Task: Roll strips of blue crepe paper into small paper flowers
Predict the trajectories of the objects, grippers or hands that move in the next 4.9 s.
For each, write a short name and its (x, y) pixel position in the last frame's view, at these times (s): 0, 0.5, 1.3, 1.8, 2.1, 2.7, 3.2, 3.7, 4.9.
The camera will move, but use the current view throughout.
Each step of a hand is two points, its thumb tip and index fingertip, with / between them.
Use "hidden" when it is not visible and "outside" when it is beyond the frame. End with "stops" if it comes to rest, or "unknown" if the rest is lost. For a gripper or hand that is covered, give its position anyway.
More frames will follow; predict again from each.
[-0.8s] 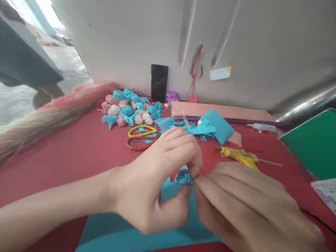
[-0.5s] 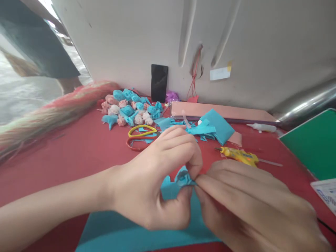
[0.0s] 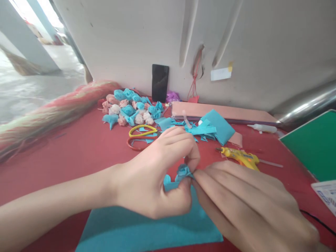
blue crepe paper flower on wire stem: (184, 173) (196, 162) (207, 197) (200, 211) (200, 210) (195, 212) (191, 219) (192, 218) (207, 186)
left hand: (179, 178)/(187, 177) (193, 177)/(206, 159) unknown
right hand: (210, 171)/(196, 179) (204, 163)/(194, 174) (210, 204)/(207, 231) (209, 209)/(207, 230) (206, 209)/(204, 223) (200, 217)/(204, 219) (200, 221)/(206, 225) (201, 222)/(209, 231) (196, 186)/(193, 207)

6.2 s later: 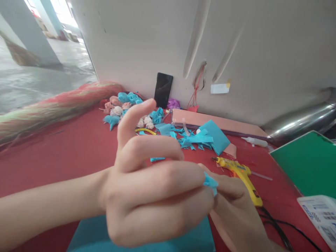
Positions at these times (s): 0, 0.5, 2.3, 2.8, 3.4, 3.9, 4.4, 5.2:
blue crepe paper flower on wire stem: (211, 184) (213, 180) (204, 179) (200, 177) (197, 178) (200, 177) (198, 177) (203, 183)
right hand: (197, 187)/(188, 205) (204, 183)/(200, 211) (189, 184)/(194, 204) (188, 187)/(193, 213) (188, 181)/(183, 201) (184, 191)/(195, 214) (183, 192)/(191, 213) (189, 188)/(182, 198)

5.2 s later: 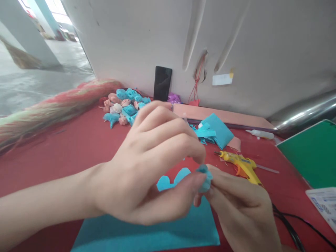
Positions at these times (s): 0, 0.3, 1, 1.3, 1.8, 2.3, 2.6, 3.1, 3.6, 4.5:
blue crepe paper flower on wire stem: (204, 178) (199, 182) (175, 224) (175, 227) (175, 221) (175, 219) (176, 222) hidden hidden (222, 206)
left hand: (199, 167)/(200, 168) (202, 160)/(209, 181) (193, 211)/(178, 221) (206, 224)/(171, 222) (194, 200)/(184, 222) (188, 197)/(184, 217) (187, 205)/(183, 227) (193, 214)/(181, 229) (239, 187)/(209, 199) (210, 195)/(234, 196)
right hand: (190, 184)/(182, 194) (187, 180)/(190, 213) (178, 231)/outside (172, 236)/outside (179, 229)/outside (182, 228)/(190, 244) (180, 229)/(192, 241) (179, 223)/(190, 243) (184, 196)/(196, 226) (201, 194)/(182, 206)

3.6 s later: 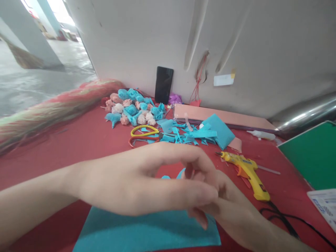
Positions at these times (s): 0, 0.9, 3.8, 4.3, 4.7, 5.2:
blue crepe paper flower on wire stem: hidden (225, 206) hidden (220, 194) (224, 192) (217, 174)
left hand: (242, 187)/(212, 199) (213, 195)/(237, 196) unknown
right hand: (187, 196)/(199, 226) (204, 194)/(184, 205) (199, 183)/(181, 192) (207, 187)/(183, 193) (212, 188)/(189, 206) (212, 180)/(212, 205)

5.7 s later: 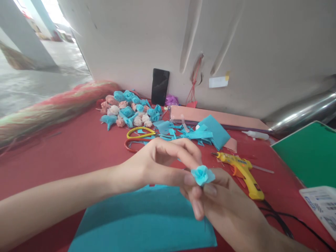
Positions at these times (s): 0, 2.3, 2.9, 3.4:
blue crepe paper flower on wire stem: (203, 176) (195, 209) (195, 180) (204, 159)
left hand: (199, 184)/(207, 180) (197, 220)/(186, 212) (193, 185)/(191, 187) (169, 168)/(173, 175)
right hand: (202, 179)/(196, 201) (191, 206)/(177, 217) (191, 181)/(184, 191) (203, 162)/(195, 174)

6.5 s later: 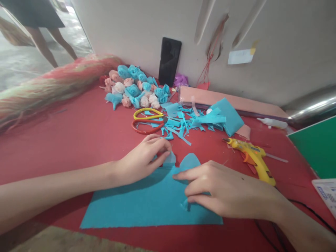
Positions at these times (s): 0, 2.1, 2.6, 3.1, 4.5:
blue crepe paper flower on wire stem: (185, 205) (242, 144) (247, 153) (275, 143) (257, 153)
small blue crepe paper petal: (169, 158) hidden hidden (242, 134) (240, 148)
right hand: (189, 193)/(193, 210) (230, 153)/(228, 167) (225, 158)/(226, 165) (254, 152)/(255, 159) (234, 148)/(230, 158)

